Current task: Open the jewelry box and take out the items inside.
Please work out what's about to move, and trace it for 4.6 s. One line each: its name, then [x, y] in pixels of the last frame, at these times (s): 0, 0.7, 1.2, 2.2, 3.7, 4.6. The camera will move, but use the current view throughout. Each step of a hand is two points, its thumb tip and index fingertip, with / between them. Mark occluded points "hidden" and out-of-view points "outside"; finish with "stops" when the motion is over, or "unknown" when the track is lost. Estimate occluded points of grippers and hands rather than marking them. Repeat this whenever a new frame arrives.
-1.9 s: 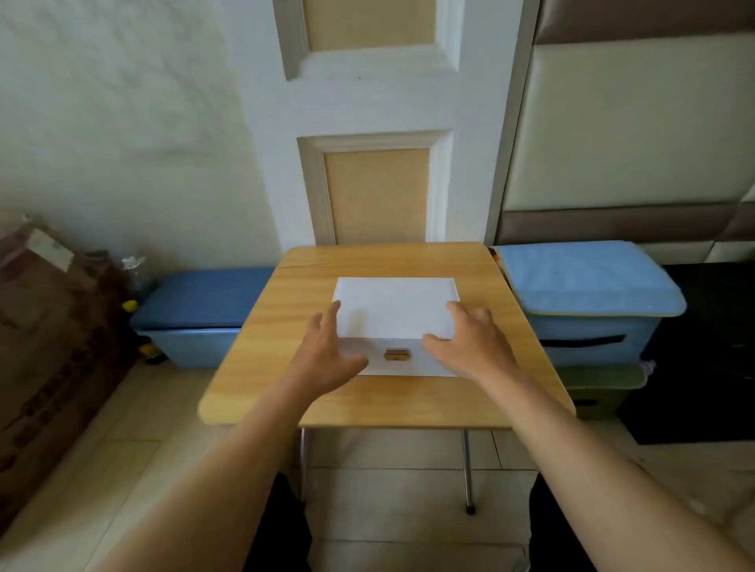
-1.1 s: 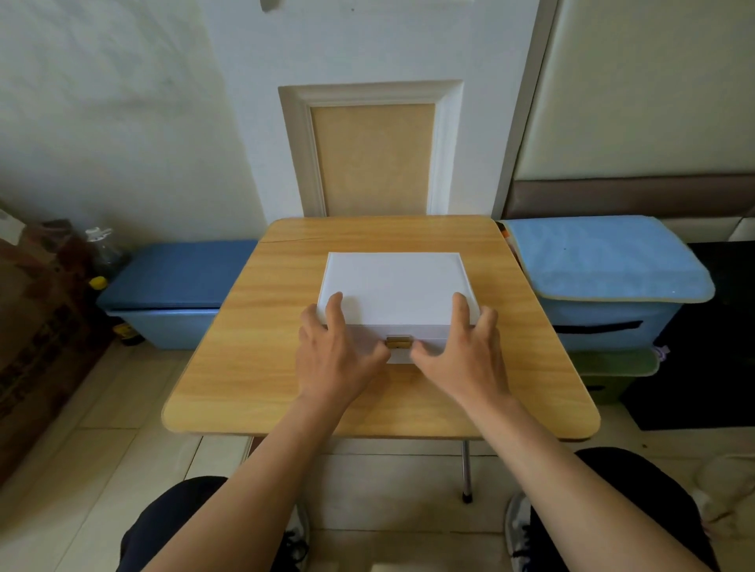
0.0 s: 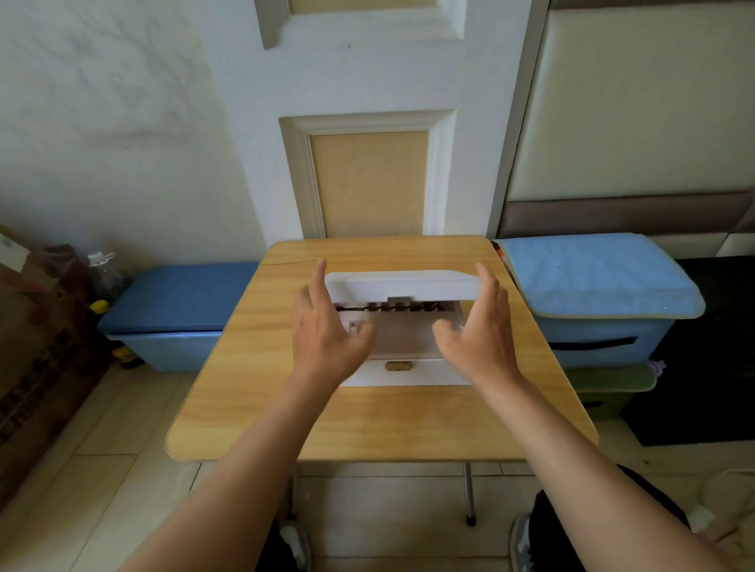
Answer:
white jewelry box: [401, 329] [397, 297] stops
black cord pendant necklace: [399, 307] [399, 307] [399, 307] [401, 306] [298, 254] [287, 306]
left hand: [364, 321]/[319, 262] [345, 256]/[336, 212] [351, 258]/[333, 215] [377, 298]/[373, 305] [278, 228]/[287, 237] [270, 287]/[278, 292]
right hand: [442, 321]/[477, 264] [452, 265]/[457, 214] [442, 266]/[452, 227] [423, 299]/[422, 308] [300, 200]/[295, 206] [290, 269]/[283, 275]

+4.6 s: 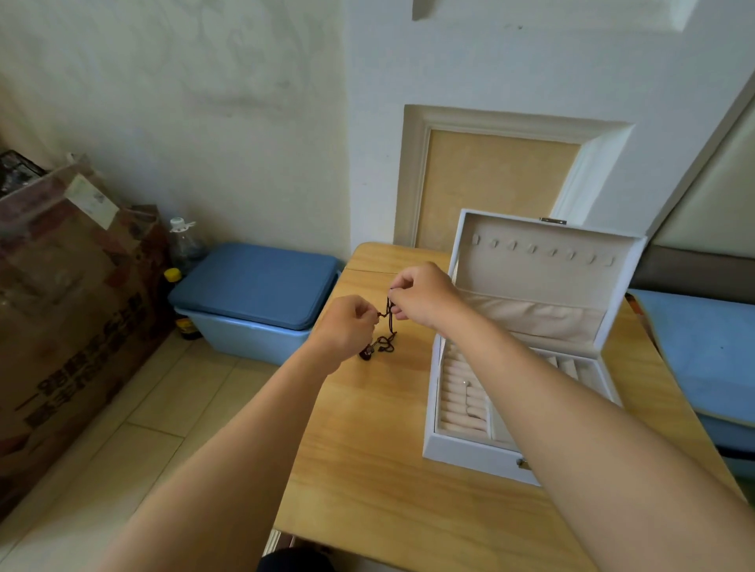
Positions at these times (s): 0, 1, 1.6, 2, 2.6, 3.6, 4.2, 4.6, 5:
small silver earring: [466, 383] [466, 383] hidden hidden [507, 377] hidden hidden [657, 401] [658, 399]
small silver earring: [468, 408] [468, 408] hidden hidden hidden hidden hidden [640, 394] [646, 396]
left hand: [369, 311]/[377, 318] [441, 321]/[446, 327] [442, 366]/[459, 365] [453, 373]/[458, 367] [483, 388]/[484, 392] [653, 366]/[668, 372] [645, 376]/[654, 378] [637, 381]/[646, 378] [646, 389]/[659, 385]
right hand: [397, 294]/[388, 301] [461, 317]/[450, 324] [473, 379]/[459, 385] [484, 368]/[475, 372] [526, 349]/[517, 355] [718, 379]/[714, 371] [680, 402]/[668, 394] [668, 401]/[659, 389] [675, 393]/[666, 383]

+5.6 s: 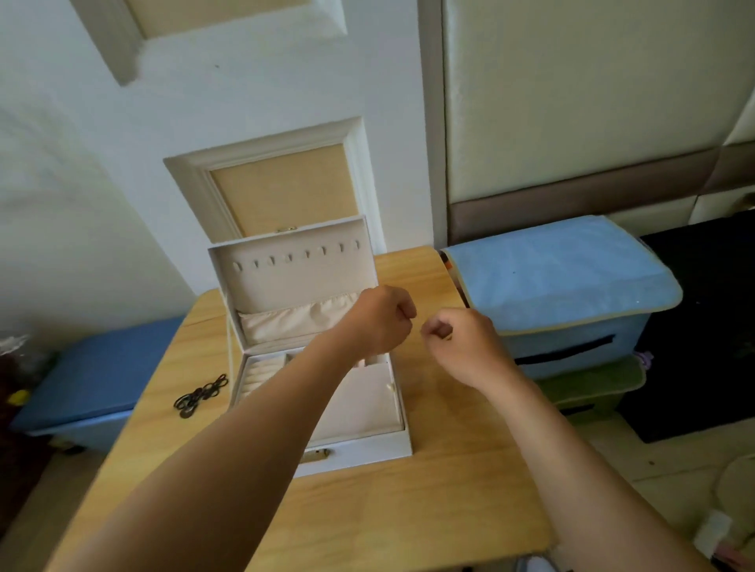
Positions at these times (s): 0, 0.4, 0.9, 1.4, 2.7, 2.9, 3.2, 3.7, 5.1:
white compartment tray: [336, 399] [336, 399] [312, 394] [296, 376] [44, 392] [69, 375] [117, 359] [145, 365] [74, 404]
tangled bunch of cord necklaces: hidden hidden hidden hidden [246, 436] [246, 436] [246, 436] [246, 436] [278, 403]
left hand: [401, 320]/[412, 317] [309, 380]/[308, 370] [299, 394]/[291, 388] [302, 393]/[285, 361] [50, 405]/[57, 375] [91, 392]/[93, 367] [135, 370]/[136, 356] [160, 367]/[161, 370] [266, 392]/[284, 391]
right hand: [430, 331]/[420, 333] [362, 364]/[361, 368] [329, 384]/[349, 366] [330, 389]/[343, 358] [135, 337]/[146, 334] [155, 328]/[146, 335] [187, 319]/[181, 324] [199, 326]/[198, 329] [306, 372]/[304, 372]

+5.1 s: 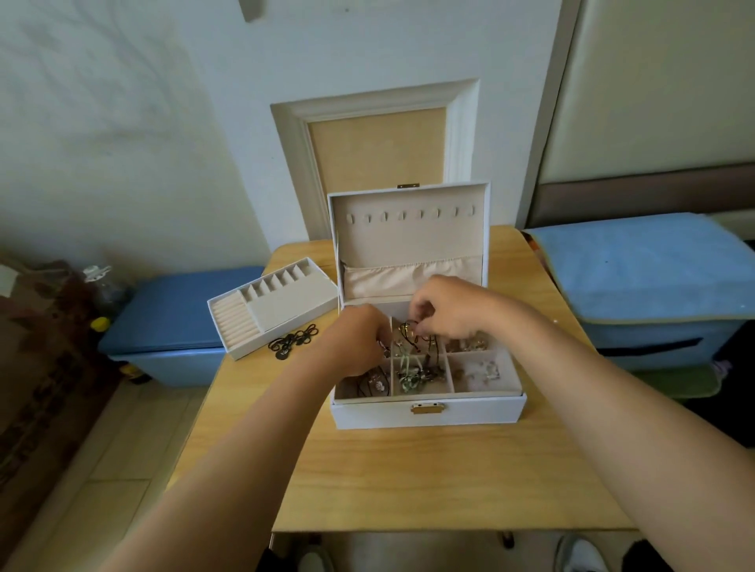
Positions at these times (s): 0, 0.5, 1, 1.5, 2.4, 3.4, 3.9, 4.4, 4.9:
tangled bunch of cord necklaces: [393, 354] [398, 303] [387, 277] [326, 289] [256, 381] [264, 383] stops
beige divider grid: [422, 357] [422, 357] [422, 357] [422, 357] [422, 357] [422, 357] [422, 357] [418, 355] [419, 336]
left hand: [373, 343]/[389, 344] [359, 272]/[380, 263] [361, 254]/[378, 197] [320, 243]/[310, 241] [242, 341]/[245, 342] [255, 341]/[266, 318] [387, 354]/[398, 334] [373, 356]/[384, 359] [382, 343]/[380, 340]
right hand: [416, 329]/[415, 328] [394, 258]/[392, 255] [373, 222]/[374, 218] [309, 224]/[318, 212] [253, 331]/[250, 323] [305, 331]/[276, 334] [461, 319]/[441, 316] [467, 350]/[459, 356] [468, 339]/[473, 344]

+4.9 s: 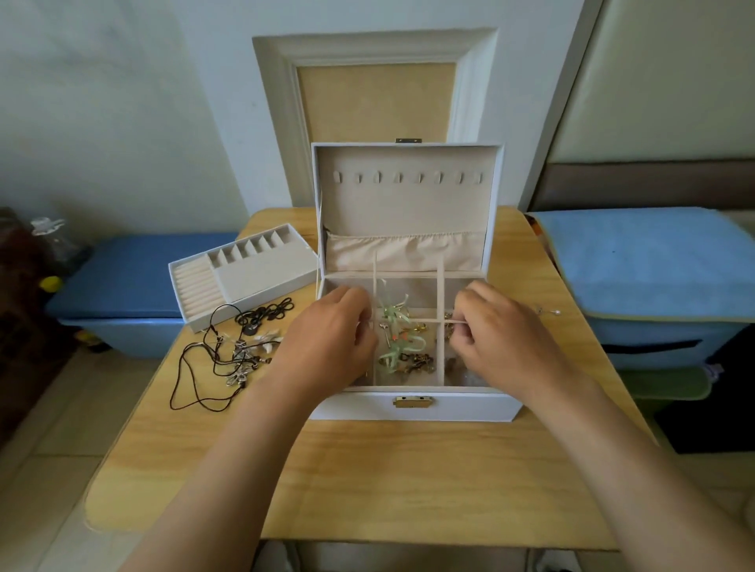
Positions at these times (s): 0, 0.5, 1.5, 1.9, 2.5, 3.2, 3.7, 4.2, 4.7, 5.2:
white jewelry box: [409, 289] [409, 289] [409, 289] [409, 289] [409, 289] [409, 289] [409, 289] [409, 289] [410, 294] [417, 243]
beige divider grid: [408, 318] [413, 308] [414, 309] [415, 301] [419, 285] [577, 234] [553, 257] [554, 250] stops
mint green cord jewelry: [398, 336] [398, 336] [388, 332] [389, 329] [411, 356] stops
left hand: [366, 323]/[364, 320] [384, 328]/[372, 299] [335, 316]/[381, 267] [361, 256]/[378, 244] [389, 315]/[413, 308] [447, 315]/[465, 303] [450, 320]/[465, 313] [360, 282]/[370, 270] [335, 301]/[312, 263] [334, 253]/[341, 241]
right hand: [465, 325]/[471, 331] [483, 313]/[470, 309] [482, 315]/[464, 304] [481, 316]/[464, 304] [501, 298]/[483, 294] [582, 281]/[571, 295] [561, 279]/[550, 288] [515, 278]/[515, 293] [476, 287]/[473, 300] [491, 249]/[493, 226]

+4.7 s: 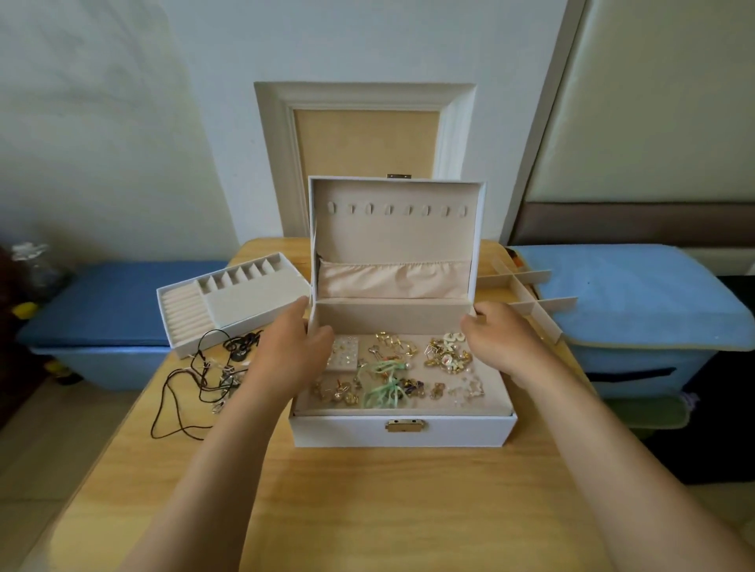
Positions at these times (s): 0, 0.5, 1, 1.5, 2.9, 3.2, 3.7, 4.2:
white jewelry box: [400, 318] [407, 269] [419, 303] [415, 254] [390, 287] [386, 294] stops
white card of stud earrings: [342, 354] [342, 354] [342, 354] [342, 354] [404, 311] [522, 317] [512, 324] [514, 323]
left hand: [326, 325]/[304, 288] [326, 278]/[334, 267] [335, 279]/[346, 270] [332, 244]/[321, 253] [300, 258]/[321, 262] [303, 267]/[317, 273] [304, 271]/[315, 285] [305, 266]/[319, 283]
right hand: [462, 312]/[460, 325] [476, 276]/[477, 256] [480, 265]/[479, 260] [508, 205]/[511, 262] [399, 303]/[417, 299] [524, 305]/[533, 304] [525, 307]/[531, 307] [540, 310]/[538, 307]

